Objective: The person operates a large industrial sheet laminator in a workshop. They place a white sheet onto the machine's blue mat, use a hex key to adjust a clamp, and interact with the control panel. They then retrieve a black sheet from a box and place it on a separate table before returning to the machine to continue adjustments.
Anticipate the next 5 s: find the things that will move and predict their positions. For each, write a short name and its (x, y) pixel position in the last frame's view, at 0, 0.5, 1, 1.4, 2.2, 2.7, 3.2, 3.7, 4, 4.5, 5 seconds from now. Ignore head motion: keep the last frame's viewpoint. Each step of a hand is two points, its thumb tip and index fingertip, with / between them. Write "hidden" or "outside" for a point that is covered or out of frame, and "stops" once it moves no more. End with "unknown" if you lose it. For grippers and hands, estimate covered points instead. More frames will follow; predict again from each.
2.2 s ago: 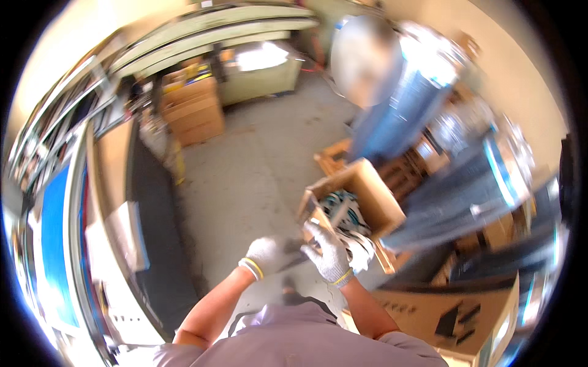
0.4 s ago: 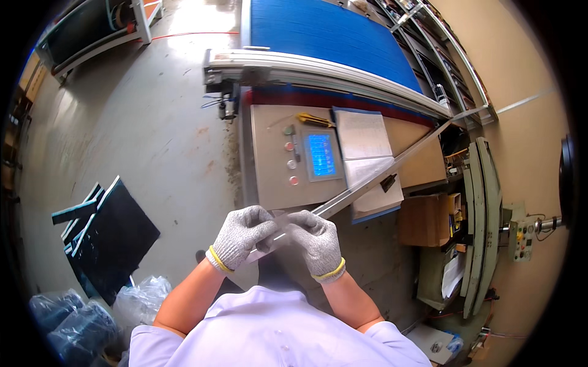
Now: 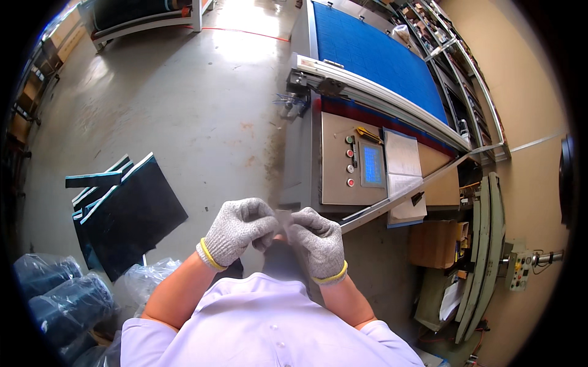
small flat steel blade: (279, 217) (246, 157) (253, 81) (300, 85) (319, 57) (314, 61) (311, 60) (315, 68) (327, 94) (343, 133) (342, 136)
small flat steel blade: (286, 220) (254, 162) (280, 102) (301, 91) (317, 67) (315, 65) (310, 60) (309, 69) hidden hidden hidden
left hand: (276, 219)/(275, 224) (244, 162)/(241, 170) (253, 84)/(253, 90) (296, 85)/(298, 88) (314, 54)/(311, 58) (309, 59)/(304, 61) (306, 58)/(300, 59) (314, 68)/(312, 68) (326, 94)/(326, 95) (336, 130)/(336, 134) (334, 136)/(337, 138)
right hand: (291, 230)/(286, 219) (255, 174)/(252, 162) (282, 108)/(282, 106) (296, 94)/(297, 97) (308, 64)/(303, 68) (303, 61)/(301, 65) (301, 57)/(297, 59) (309, 67)/(303, 74) (327, 97)/(329, 101) (351, 197)/(353, 196) (354, 190)/(356, 191)

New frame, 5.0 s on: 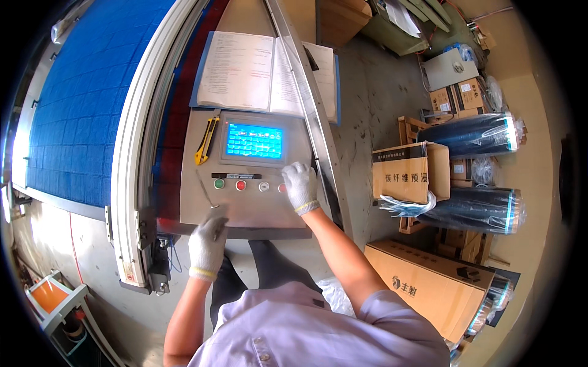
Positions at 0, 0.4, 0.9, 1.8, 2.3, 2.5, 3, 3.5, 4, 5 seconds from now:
black marker pen: (236, 176) (232, 178) (220, 177) (219, 174) (220, 174) (222, 174) (206, 173) (197, 177) (181, 204) (231, 169)
small flat steel blade: (219, 211) hidden hidden hidden hidden hidden hidden hidden hidden (177, 175)
left hand: (223, 229)/(223, 220) (226, 177)/(227, 175) (248, 185)/(251, 175) (247, 185)/(248, 175) (251, 184)/(252, 172) (233, 178)/(235, 170) (218, 191)/(219, 170) (195, 184)/(193, 173) (184, 212)/(176, 202) (212, 194)/(209, 189)
right hand: (286, 176)/(288, 173) (284, 176)/(290, 171) (292, 178)/(297, 171) (294, 179)/(293, 173) (286, 178)/(288, 173) (270, 180)/(272, 175) (262, 177)/(260, 173) (249, 175)/(247, 172) (207, 173)/(207, 170) (227, 180)/(225, 175)

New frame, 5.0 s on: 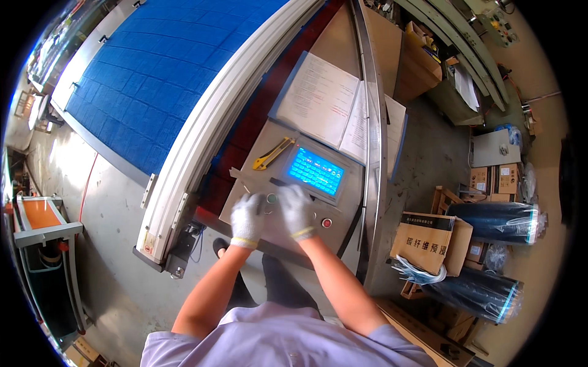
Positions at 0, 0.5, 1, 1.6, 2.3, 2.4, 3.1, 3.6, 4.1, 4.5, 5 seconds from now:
small flat steel blade: (237, 174) (233, 168) (224, 222) (226, 239) (204, 250) (187, 247) (116, 235) (133, 235) (162, 245) hidden hidden
left hand: (264, 204)/(262, 199) (227, 238)/(228, 231) (230, 240)/(227, 235) (228, 256)/(230, 254) (210, 262)/(213, 262) (192, 259)/(195, 259) (124, 243)/(127, 249) (139, 245)/(139, 245) (160, 247)/(164, 243) (190, 254)/(195, 239) (187, 250)/(188, 237)
right hand: (283, 197)/(282, 192) (238, 178)/(241, 175) (231, 223)/(229, 220) (340, 212)/(340, 207) (210, 270)/(214, 267) (202, 275)/(208, 273) (199, 235)/(206, 233) (200, 225)/(206, 223) (197, 229)/(200, 231) (211, 238)/(204, 235) (213, 172)/(220, 170)

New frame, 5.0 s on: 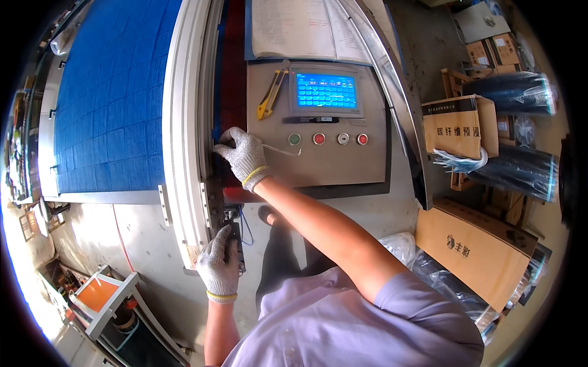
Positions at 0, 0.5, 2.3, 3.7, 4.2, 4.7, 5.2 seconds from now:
left hand: (233, 242)/(227, 228) (232, 246)/(226, 231) (231, 240)/(223, 230) (217, 179)/(218, 160) (226, 245)/(218, 231) (229, 242)/(220, 231) (231, 240)/(221, 232)
right hand: (217, 147)/(224, 142) (213, 149)/(219, 140) (222, 188)/(215, 192) stops

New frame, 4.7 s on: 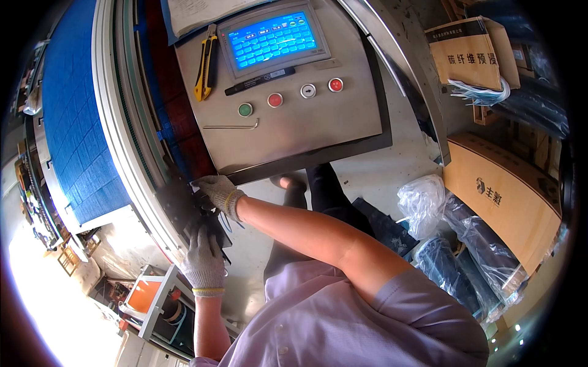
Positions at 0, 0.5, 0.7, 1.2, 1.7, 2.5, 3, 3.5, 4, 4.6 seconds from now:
silver hex key: (231, 127) (231, 127) (231, 127) (231, 127) (242, 133) (220, 171) (217, 181) (212, 177) (213, 174) (220, 185)
left hand: (211, 237)/(202, 227) (213, 235)/(203, 228) (212, 234)/(204, 228) (212, 233)/(206, 229) (215, 228)/(210, 231) (216, 225)/(209, 226) stops
right hand: (197, 182)/(191, 186) (196, 181)/(190, 187) (196, 182)/(191, 186) (221, 187)/(218, 179) (255, 177)/(248, 163) (247, 176)/(240, 170) (241, 181)/(236, 176) (233, 175)/(226, 167) (229, 168)/(228, 173) (242, 184)/(240, 180)

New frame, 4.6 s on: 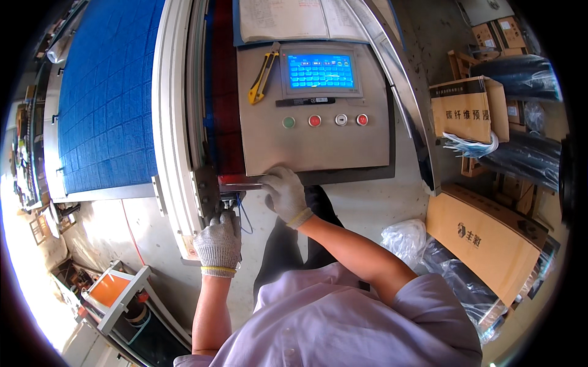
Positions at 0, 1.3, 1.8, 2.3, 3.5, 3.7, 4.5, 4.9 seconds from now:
long hinged metal guard bar: (382, 44) (382, 44) (382, 44) (382, 44) (382, 44) (382, 44) outside (77, 164)
silver hex key: (244, 184) (236, 168) (239, 169) (239, 192) hidden hidden hidden hidden
left hand: (235, 218)/(225, 221) (235, 218)/(226, 220) (235, 218)/(226, 220) (235, 219)/(225, 222) (219, 226)/(217, 219) (231, 226)/(230, 219) (165, 258)/(171, 257) (156, 313)/(161, 310)
right hand: (266, 187)/(264, 184) (260, 170)/(257, 165) (261, 173)/(261, 170) (262, 197)/(260, 192) (343, 81)/(340, 81) (360, 53)/(358, 55) (390, 181)/(380, 189) (251, 210)/(253, 199)

